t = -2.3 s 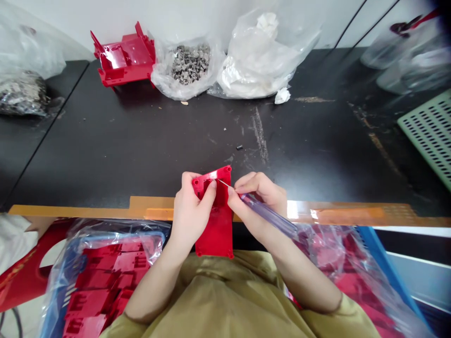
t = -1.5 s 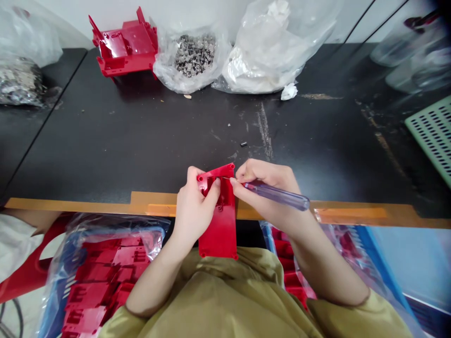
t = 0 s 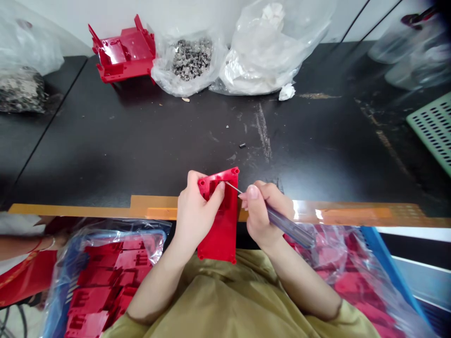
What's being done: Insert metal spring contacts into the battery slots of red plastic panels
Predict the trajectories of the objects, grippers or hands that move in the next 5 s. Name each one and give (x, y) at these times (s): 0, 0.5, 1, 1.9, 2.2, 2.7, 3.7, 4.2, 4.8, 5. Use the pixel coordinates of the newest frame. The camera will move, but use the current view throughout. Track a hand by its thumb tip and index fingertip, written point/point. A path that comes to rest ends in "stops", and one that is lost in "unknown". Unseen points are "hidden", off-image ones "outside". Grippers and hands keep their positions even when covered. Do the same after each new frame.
red plastic panel with battery slots: (220, 216) (220, 217) (220, 216) (219, 216) (219, 217) (218, 221) (198, 270) (232, 266) (220, 221) (210, 210)
screwdriver with translucent purple handle: (273, 216) (275, 208) (275, 212) (271, 203) (269, 196) (268, 201) (281, 225) (279, 213) (235, 179) (243, 157)
left hand: (220, 183)/(208, 186) (218, 183)/(208, 185) (217, 182)/(207, 185) (217, 183)/(208, 186) (217, 183)/(207, 187) (218, 186)/(206, 190) (222, 203)/(222, 205) (233, 207)/(233, 198) (205, 180)/(205, 186) (194, 169)/(196, 179)
right hand: (246, 188)/(248, 210) (249, 178)/(244, 200) (252, 180)/(246, 202) (244, 170)/(245, 199) (242, 166)/(244, 196) (241, 170)/(248, 201) (245, 209)/(243, 198) (238, 194)/(234, 198) (204, 172)/(206, 175) (211, 164)/(206, 146)

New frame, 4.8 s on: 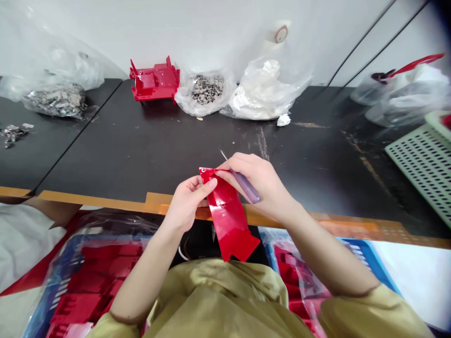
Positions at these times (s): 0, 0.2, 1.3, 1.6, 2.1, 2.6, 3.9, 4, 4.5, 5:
red plastic panel with battery slots: (228, 214) (219, 205) (210, 194) (214, 188) (213, 176) (214, 184) (216, 190) (216, 191) (214, 193) (213, 193)
screwdriver with translucent purple handle: (241, 180) (248, 162) (228, 189) (233, 170) (234, 156) (238, 158) (230, 160) (229, 161) (225, 164) (222, 165)
left hand: (217, 178)/(215, 185) (209, 169)/(208, 180) (197, 161)/(202, 170) (203, 157)/(208, 163) (207, 150)/(211, 154) (210, 151)/(215, 155) (207, 155)/(209, 164) (207, 156)/(209, 166) (208, 160)/(209, 170) (207, 160)/(208, 170)
right hand: (217, 172)/(217, 177) (224, 165)/(219, 153) (220, 183)/(228, 195) (224, 165)/(234, 179) (222, 156)/(236, 173) (224, 157)/(239, 170) (229, 160)/(235, 171) (228, 162)/(236, 173) (224, 164)/(239, 177) (224, 166)/(239, 175)

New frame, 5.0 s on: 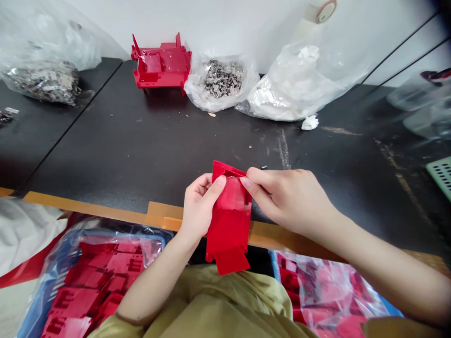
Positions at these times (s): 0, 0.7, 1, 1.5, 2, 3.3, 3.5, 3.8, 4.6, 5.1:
red plastic panel with battery slots: (230, 217) (231, 218) (231, 218) (231, 225) (230, 246) (231, 244) (229, 244) (226, 238) stops
screwdriver with translucent purple handle: (242, 178) (246, 181) (250, 181) (260, 184) (252, 209) (252, 207) (253, 209) (257, 210) (272, 211) (269, 212)
left hand: (226, 176)/(224, 185) (226, 175)/(226, 185) (226, 174)/(229, 181) (230, 180)/(230, 187) (225, 200)/(229, 209) (230, 197)/(228, 205) (230, 198)/(230, 202) (227, 198)/(223, 200) (225, 206)/(224, 199) (230, 201)/(226, 198)
right hand: (245, 181)/(261, 193) (239, 180)/(251, 188) (242, 178)/(250, 188) (244, 185)/(257, 196) (243, 208)/(253, 216) (241, 207)/(250, 212) (242, 207)/(249, 212) (241, 217)/(248, 221) (247, 208)/(247, 210) (246, 206)/(248, 213)

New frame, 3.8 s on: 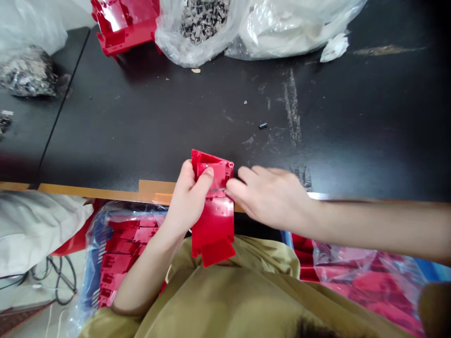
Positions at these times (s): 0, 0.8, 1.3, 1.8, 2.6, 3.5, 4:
red plastic panel with battery slots: (214, 208) (213, 206) (212, 206) (210, 209) (183, 211) (157, 158) (157, 155)
screwdriver with translucent purple handle: (233, 173) (243, 171) (237, 172) (234, 174) (317, 134) (306, 138) (306, 138)
left hand: (212, 168)/(210, 171) (208, 176)/(208, 169) (210, 169)/(212, 168) (207, 167)/(210, 171) (154, 152)/(165, 157) (182, 168)/(192, 163) (183, 172)/(196, 160)
right hand: (231, 186)/(241, 189) (232, 174)/(234, 178) (230, 172)/(234, 180) (227, 171)/(236, 183) (291, 133)/(294, 126) (190, 17)/(196, 11) outside

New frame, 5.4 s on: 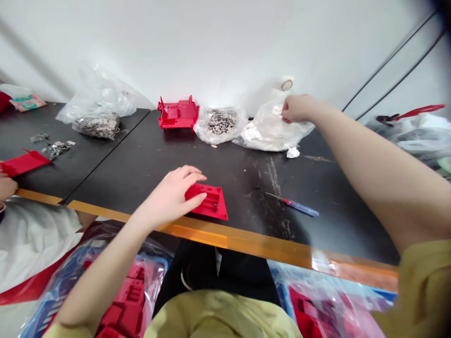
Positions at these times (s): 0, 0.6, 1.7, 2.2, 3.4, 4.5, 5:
red plastic panel with battery slots: (200, 200) (204, 223) (234, 235) (233, 230) (233, 233) stops
small metal spring contact: hidden (259, 190) (230, 203) (247, 186) hidden hidden hidden
left hand: (205, 194)/(206, 182) (220, 198)/(215, 201) (227, 208)/(224, 211) (224, 204)/(217, 210) (227, 206)/(220, 207) stops
right hand: (293, 84)/(283, 112) (262, 192)/(257, 188) (234, 202)/(228, 203) (247, 184)/(251, 185) (234, 203)/(230, 206) stops

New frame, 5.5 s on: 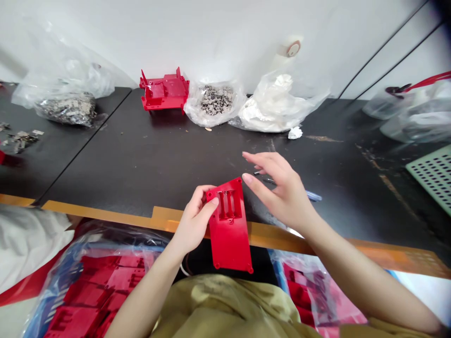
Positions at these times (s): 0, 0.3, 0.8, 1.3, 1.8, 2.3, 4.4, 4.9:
red plastic panel with battery slots: (229, 227) (226, 229) (226, 238) (223, 247) (181, 247) (185, 246) (218, 251) (175, 236)
screwdriver with translucent purple handle: (304, 193) (304, 193) (304, 193) (304, 193) (296, 186) (291, 184) (237, 201) (224, 199)
left hand: (217, 196)/(218, 193) (217, 196)/(216, 194) (216, 202)/(213, 196) (213, 200)/(211, 200) (209, 202)/(205, 198) (204, 203)/(214, 198) (205, 195)/(208, 199) (201, 206)/(206, 205)
right hand: (245, 176)/(239, 159) (233, 194)/(228, 191) (237, 201)/(232, 197) (247, 198)/(235, 189) (292, 187)/(290, 185) (279, 187)/(279, 185) (213, 191)/(208, 193) (210, 191)/(208, 190)

